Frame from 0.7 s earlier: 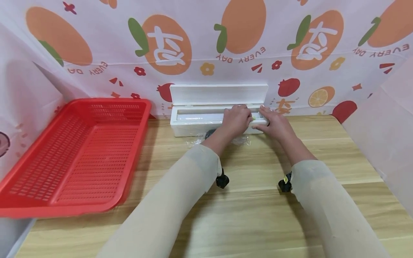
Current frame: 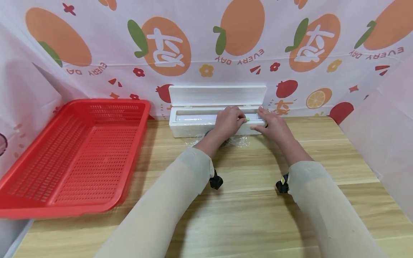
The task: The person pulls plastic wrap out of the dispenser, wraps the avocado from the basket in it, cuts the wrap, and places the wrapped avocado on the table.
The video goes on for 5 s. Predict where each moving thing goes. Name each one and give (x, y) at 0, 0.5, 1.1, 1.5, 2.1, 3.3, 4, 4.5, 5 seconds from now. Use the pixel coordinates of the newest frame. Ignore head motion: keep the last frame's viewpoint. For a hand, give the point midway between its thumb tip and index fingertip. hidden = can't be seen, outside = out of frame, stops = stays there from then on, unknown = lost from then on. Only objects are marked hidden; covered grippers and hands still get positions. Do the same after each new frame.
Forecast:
green slide cutter: (247, 120) (239, 120) (223, 120) (221, 121) (209, 120) (179, 121) (174, 120) stops
left hand: (236, 120) (228, 121) (212, 122) (210, 122) (197, 122) (166, 123) (161, 120) (158, 120) (173, 130)

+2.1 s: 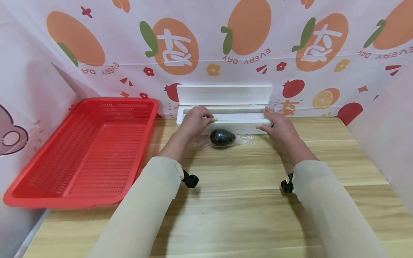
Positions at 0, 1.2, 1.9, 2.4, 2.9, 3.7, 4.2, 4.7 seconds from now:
clear plastic wrap sheet: (233, 140) (233, 140) (233, 140) (233, 140) (233, 140) (232, 141) (234, 143) (222, 139)
green slide cutter: (215, 119) (186, 119) (181, 119) stops
left hand: (204, 121) (174, 121) (168, 118) (166, 118) (180, 128) (212, 128) (213, 135) (214, 135)

